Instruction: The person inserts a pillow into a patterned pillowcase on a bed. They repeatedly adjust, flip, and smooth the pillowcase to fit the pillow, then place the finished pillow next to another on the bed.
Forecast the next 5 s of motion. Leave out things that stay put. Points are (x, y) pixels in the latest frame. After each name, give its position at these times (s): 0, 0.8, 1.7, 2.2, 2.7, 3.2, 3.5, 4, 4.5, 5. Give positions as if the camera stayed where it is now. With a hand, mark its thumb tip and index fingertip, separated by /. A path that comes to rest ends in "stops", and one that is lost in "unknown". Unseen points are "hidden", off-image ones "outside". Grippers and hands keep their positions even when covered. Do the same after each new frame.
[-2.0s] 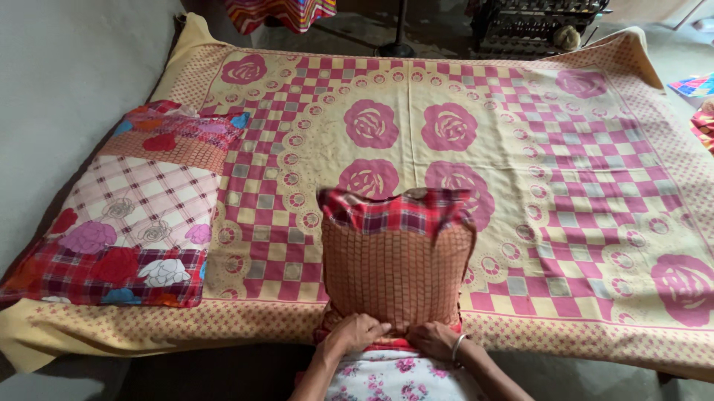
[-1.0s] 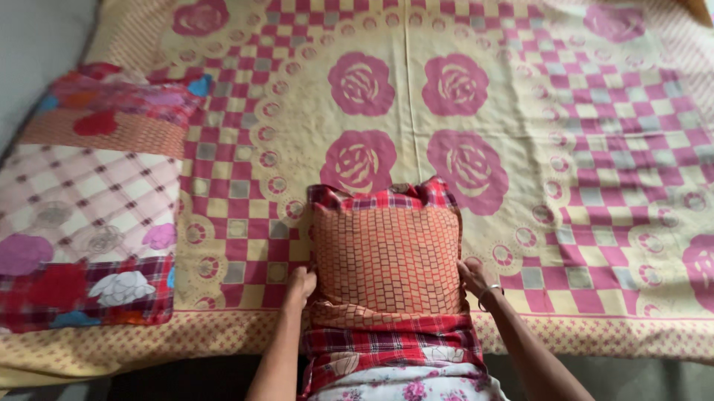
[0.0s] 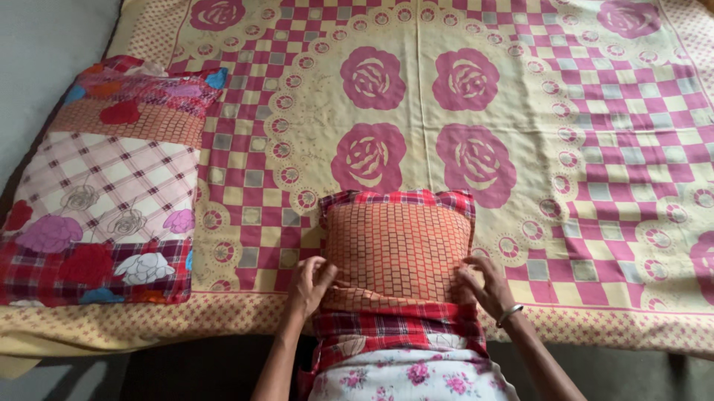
red plaid and orange patchwork pillowcase: (397, 274) (401, 253) (392, 281) (396, 309) (398, 277) (396, 271) (389, 279) (393, 271) (386, 272) (385, 274)
white pillow with purple flowers: (407, 376) (407, 381) outside outside (403, 398) (398, 391) (393, 396) (389, 377) (404, 371) (420, 365)
left hand: (331, 269)/(324, 266) (344, 314)/(330, 292) (364, 357)/(363, 339) outside/(397, 387) (328, 299)/(311, 300) (325, 342)/(321, 343) (320, 290)/(306, 287) (319, 261)/(315, 266) (323, 226)/(321, 221) (318, 230)/(315, 233)
right hand: (457, 275)/(459, 267) (453, 323)/(449, 315) (429, 362)/(434, 339) outside/(430, 400) (422, 331)/(421, 301) (415, 331)/(416, 321) (416, 354)/(414, 351) (431, 309)/(427, 297) (359, 246)/(367, 227) (360, 252)/(371, 257)

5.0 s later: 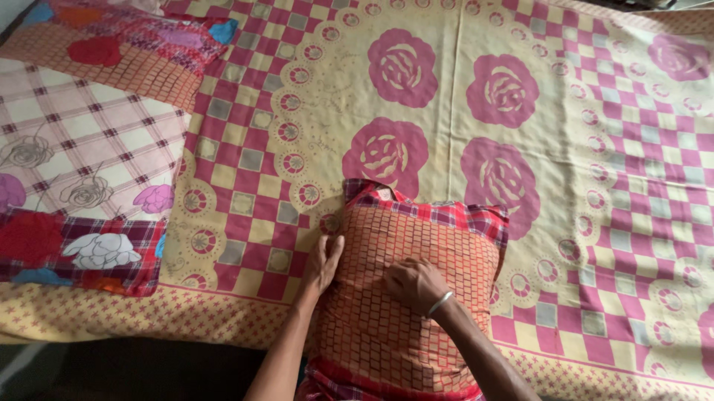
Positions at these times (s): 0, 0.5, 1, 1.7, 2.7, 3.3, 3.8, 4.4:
red plaid and orange patchwork pillowcase: (408, 303) (419, 298) (436, 310) (523, 227) (433, 300) (424, 297) (439, 317) (430, 311)
white pillow with purple flowers: outside outside outside (456, 374) outside outside outside outside
left hand: (338, 240)/(330, 238) (358, 256)/(334, 247) (385, 321)/(359, 292) (462, 336)/(438, 272) (349, 296)/(331, 305) (327, 344)/(332, 348) (376, 326)/(355, 298) (372, 312)/(368, 309)
right hand: (386, 277)/(397, 284) (491, 305)/(488, 306) (491, 351)/(488, 351) (509, 276)/(505, 244) outside outside (461, 361)/(466, 331) (468, 338)/(468, 335)

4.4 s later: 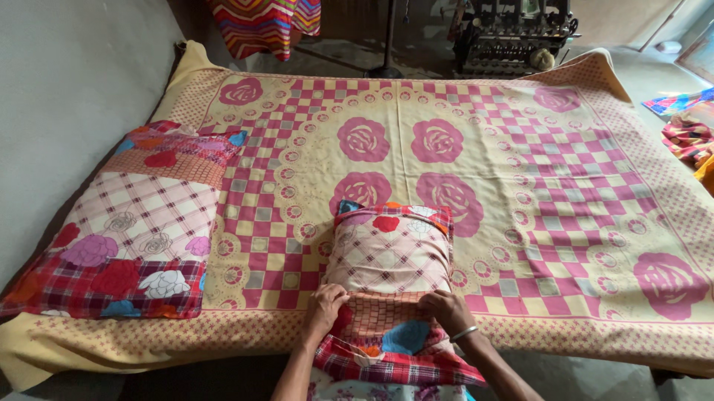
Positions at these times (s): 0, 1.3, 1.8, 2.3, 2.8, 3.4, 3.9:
white pillow with purple flowers: (385, 391) (365, 399) outside outside stops
left hand: (347, 296)/(344, 296) (349, 342)/(347, 339) (367, 310)/(358, 306) (393, 325)/(387, 306) (390, 318)/(387, 319) (396, 329)/(380, 344) (403, 346)/(380, 345)
right hand: (424, 307)/(424, 305) (417, 361)/(409, 355) (458, 307)/(462, 311) (456, 364)/(449, 366) (442, 345)/(445, 334) (434, 347)/(431, 347) (453, 319)/(451, 334)

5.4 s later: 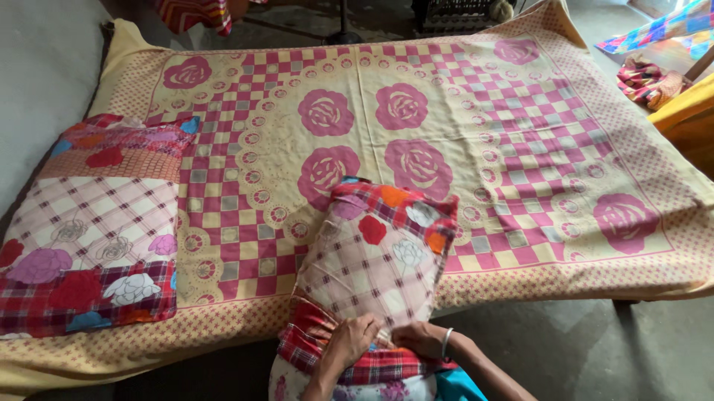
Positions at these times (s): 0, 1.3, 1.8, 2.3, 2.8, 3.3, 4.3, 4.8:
red plaid and orange patchwork pillowcase: (374, 281) (361, 272) (361, 284) (357, 283) (362, 286) stops
white pillow with purple flowers: (363, 391) hidden hidden hidden hidden (303, 382) (367, 391) (378, 393)
left hand: (378, 322)/(375, 328) (297, 307)/(302, 311) (297, 307)/(297, 317) (293, 302)/(289, 303) (333, 294)/(333, 295) (353, 312)/(333, 318) (374, 287)/(374, 283) (373, 283)/(373, 288)
right hand: (401, 345)/(399, 347) (337, 286)/(340, 268) (343, 319)/(350, 318) (357, 319)/(359, 300) (396, 304)/(399, 297) (410, 310)/(413, 305) (423, 296)/(421, 290) (411, 294)/(411, 291)

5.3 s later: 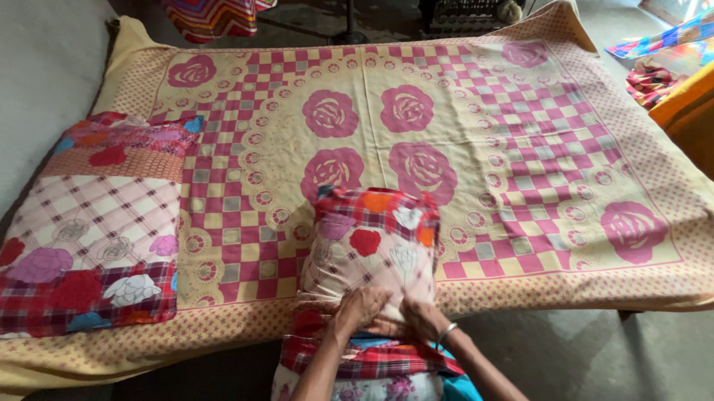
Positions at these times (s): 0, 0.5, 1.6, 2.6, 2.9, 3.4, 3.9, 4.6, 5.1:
red plaid and orange patchwork pillowcase: (370, 281) (377, 279) (380, 280) (318, 249) (297, 251) (303, 252) (307, 249) (304, 244) (311, 255)
white pillow with purple flowers: (374, 389) (372, 379) (409, 381) hidden hidden hidden hidden hidden hidden
left hand: (390, 294)/(383, 297) (387, 296)/(369, 302) (382, 289)/(367, 303) (322, 192)/(311, 199) (284, 196)/(276, 200) (286, 191)/(282, 195) (282, 190)/(279, 181) (270, 179)/(275, 178) (310, 192)/(297, 188)
right hand: (403, 308)/(408, 308) (436, 293)/(435, 301) (426, 321)/(424, 319) (308, 261)/(309, 253) (284, 264)/(286, 259) (308, 212)/(322, 213) (329, 219)/(321, 230) (322, 213)/(333, 224) (322, 247)/(324, 246)

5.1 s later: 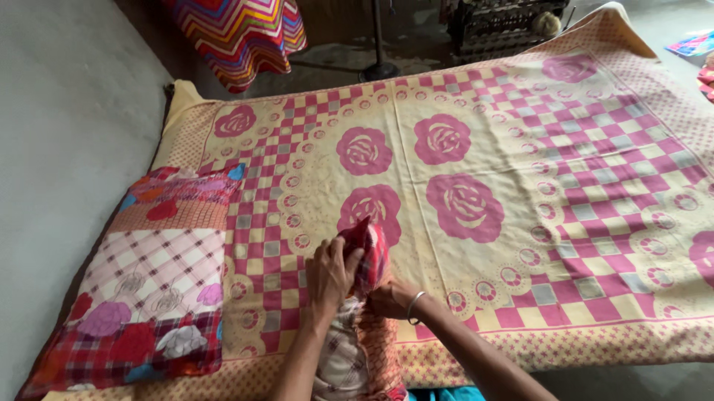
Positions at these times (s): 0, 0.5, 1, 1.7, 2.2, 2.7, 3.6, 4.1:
red plaid and orange patchwork pillowcase: (359, 317) (371, 331) (409, 345) (414, 350) (408, 333) (384, 281) (419, 330) (428, 327)
white pillow with purple flowers: hidden hidden outside outside outside (393, 365) outside outside
left hand: (354, 250)/(340, 245) (378, 347)/(363, 319) outside/(361, 399) outside outside (323, 331)/(334, 324) outside (392, 383)/(393, 389)
right hand: (372, 305)/(373, 304) (402, 318)/(408, 302) outside/(443, 400) outside outside (479, 265)/(460, 259) outside (436, 395)/(431, 378)

